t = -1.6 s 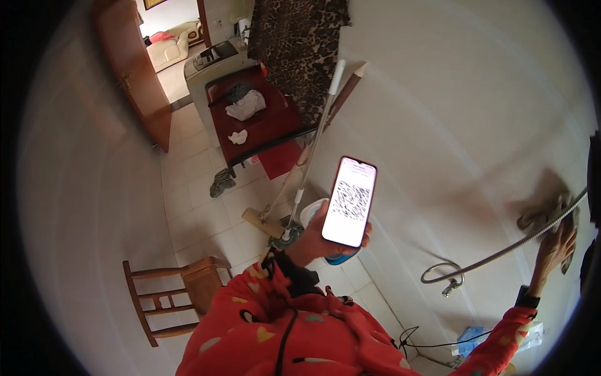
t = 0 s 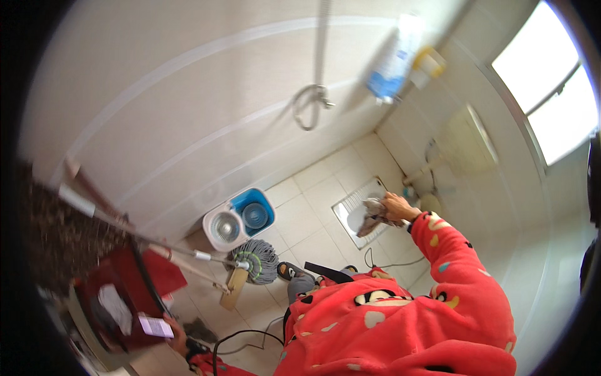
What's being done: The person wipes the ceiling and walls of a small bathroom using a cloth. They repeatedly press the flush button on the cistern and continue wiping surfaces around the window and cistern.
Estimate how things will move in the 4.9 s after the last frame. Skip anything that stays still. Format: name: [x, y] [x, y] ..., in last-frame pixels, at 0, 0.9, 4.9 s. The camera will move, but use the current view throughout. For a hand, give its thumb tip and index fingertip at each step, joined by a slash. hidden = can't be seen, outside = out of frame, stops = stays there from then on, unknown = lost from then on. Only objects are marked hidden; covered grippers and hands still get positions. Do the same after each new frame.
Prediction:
smartphone in red case: [156, 326] [234, 343] hidden
grey-white cleaning cloth: [372, 214] [459, 261] hidden
left hand: [164, 324]/[166, 314] [309, 202]/[320, 204] [448, 162]/[457, 148]
right hand: [386, 214]/[381, 207] [462, 266]/[464, 260] unknown

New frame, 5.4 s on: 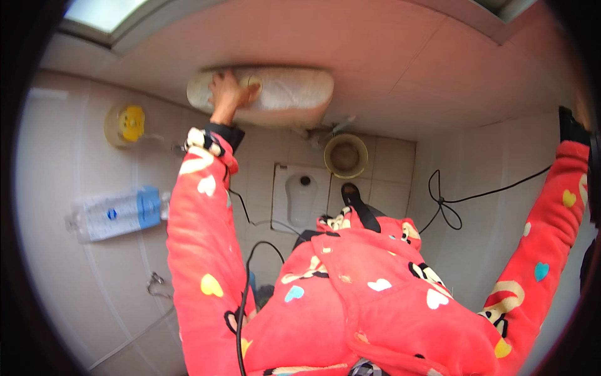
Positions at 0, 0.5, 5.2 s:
left hand: [257, 87]/[231, 72] [257, 109]/[244, 88] [254, 121]/[245, 101]

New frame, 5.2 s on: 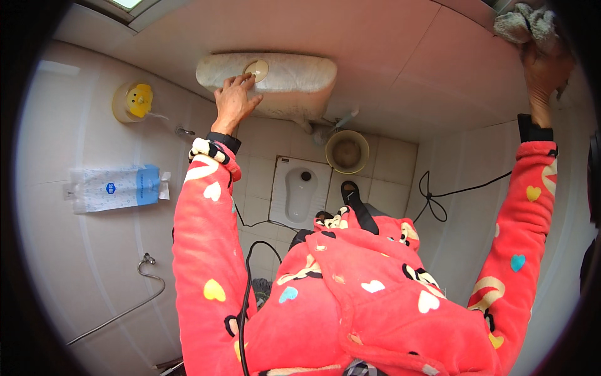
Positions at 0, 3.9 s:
left hand: [258, 98]/[251, 79] [239, 105]/[256, 76]

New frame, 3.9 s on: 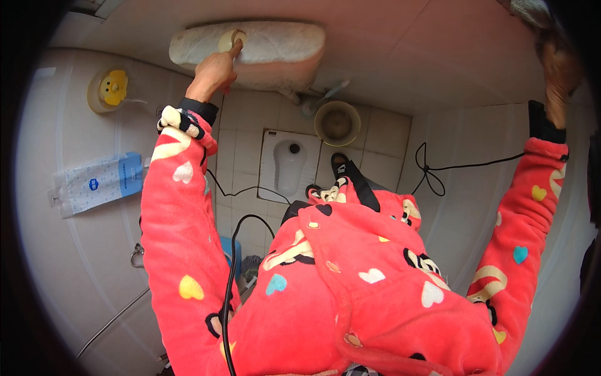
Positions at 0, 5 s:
left hand: [222, 77]/[240, 44] [220, 44]/[214, 41]

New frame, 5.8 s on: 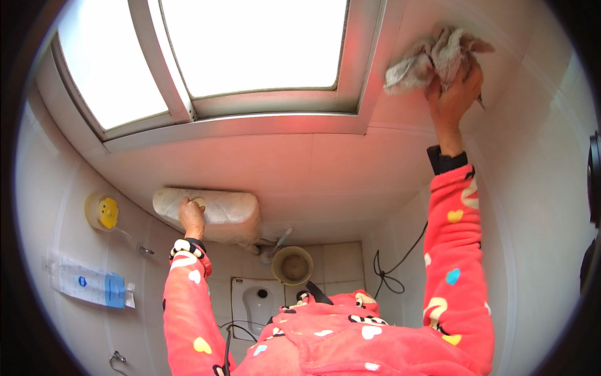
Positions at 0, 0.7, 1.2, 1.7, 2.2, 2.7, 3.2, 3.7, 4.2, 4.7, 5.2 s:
grey-white cleaning cloth: [436, 60] [334, 149] [319, 144] [304, 161] [295, 180] [283, 146] [269, 121] [288, 186] [236, 172] [203, 160] [196, 163]
left hand: [202, 211]/[197, 207] [217, 214]/[202, 207] [221, 216]/[203, 205] [225, 215]/[203, 202] [229, 215]/[206, 205] [225, 209]/[208, 207] [222, 208]/[208, 206] [223, 209]/[207, 202] [226, 212]/[208, 202] stops
right hand: [433, 71]/[453, 51] [342, 158]/[334, 146] [328, 156]/[320, 142] [315, 168]/[303, 156] [302, 184]/[291, 177] [290, 151]/[281, 141] [281, 133]/[267, 117] [279, 196]/[270, 188] [234, 180]/[225, 170] [205, 175]/[201, 164] [198, 174]/[191, 163]

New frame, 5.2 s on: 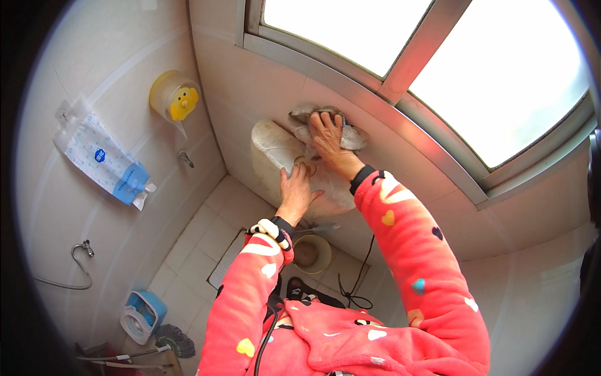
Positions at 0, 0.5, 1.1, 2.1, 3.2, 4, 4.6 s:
grey-white cleaning cloth: [325, 128] [390, 200] [338, 218] [323, 263] [298, 302] [291, 312] [295, 313]
toilet brush with light blue handle: [317, 228] [317, 228] [317, 228] [317, 228] [283, 254] [269, 286] [273, 288]
left hand: [321, 194]/[310, 168] [316, 200]/[311, 177] [331, 213]/[328, 200] [312, 270]/[315, 256] [294, 284]/[301, 291] [286, 306]/[294, 313] [293, 309]/[298, 314]
right hand: [320, 140]/[320, 125] [387, 205]/[382, 196] [346, 252]/[357, 214] [346, 278]/[345, 272] [302, 275]/[301, 268] [314, 230]/[318, 234] [316, 228]/[318, 230]

